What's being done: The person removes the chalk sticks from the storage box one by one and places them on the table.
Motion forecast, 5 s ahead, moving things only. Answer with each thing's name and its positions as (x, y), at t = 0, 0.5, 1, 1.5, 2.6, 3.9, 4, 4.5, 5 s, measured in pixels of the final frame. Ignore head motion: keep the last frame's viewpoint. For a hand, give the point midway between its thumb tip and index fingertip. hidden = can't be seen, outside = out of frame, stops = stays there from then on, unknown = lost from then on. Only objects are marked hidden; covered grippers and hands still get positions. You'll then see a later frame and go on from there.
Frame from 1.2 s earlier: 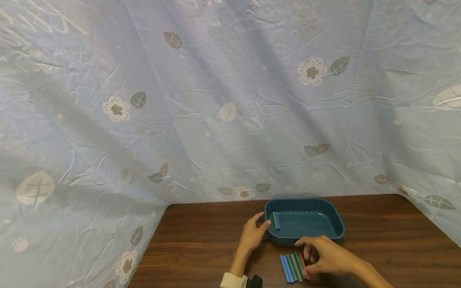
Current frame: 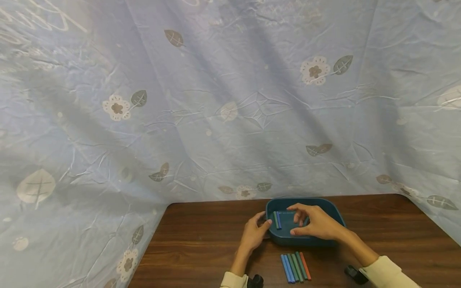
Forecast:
blue chalk stick: (279, 220) (279, 220) (279, 220) (279, 220) (279, 219) (281, 217) (282, 217) (283, 219) (289, 229)
right hand: (287, 220) (287, 213) (285, 215) (282, 217) (278, 218) (279, 214) (279, 214) (281, 217) (288, 227)

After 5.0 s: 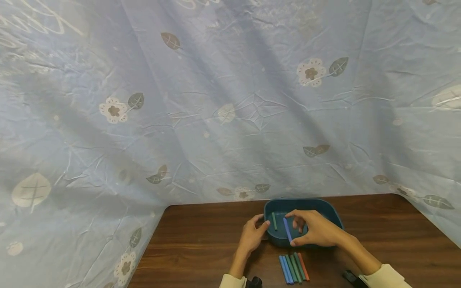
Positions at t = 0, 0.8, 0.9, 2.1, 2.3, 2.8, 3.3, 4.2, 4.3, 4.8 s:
blue chalk stick: (287, 230) (308, 255) (308, 257) (307, 266) stops
right hand: (286, 228) (306, 252) (307, 253) (305, 264) (304, 264) (301, 259) (294, 243) (283, 215) (282, 213) (279, 213)

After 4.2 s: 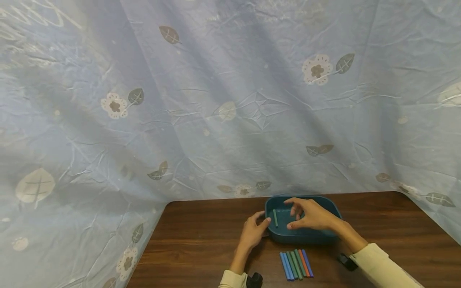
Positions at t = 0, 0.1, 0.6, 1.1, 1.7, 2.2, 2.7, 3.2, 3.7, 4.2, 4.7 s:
light green chalk stick: (275, 218) (275, 218) (275, 218) (275, 218) (275, 218) (275, 218) (277, 216) (281, 216) (284, 221) (289, 234) (297, 253)
right hand: (284, 213) (284, 211) (280, 211) (278, 214) (275, 217) (274, 218) (276, 215) (279, 214) (283, 219) (287, 232) (296, 250)

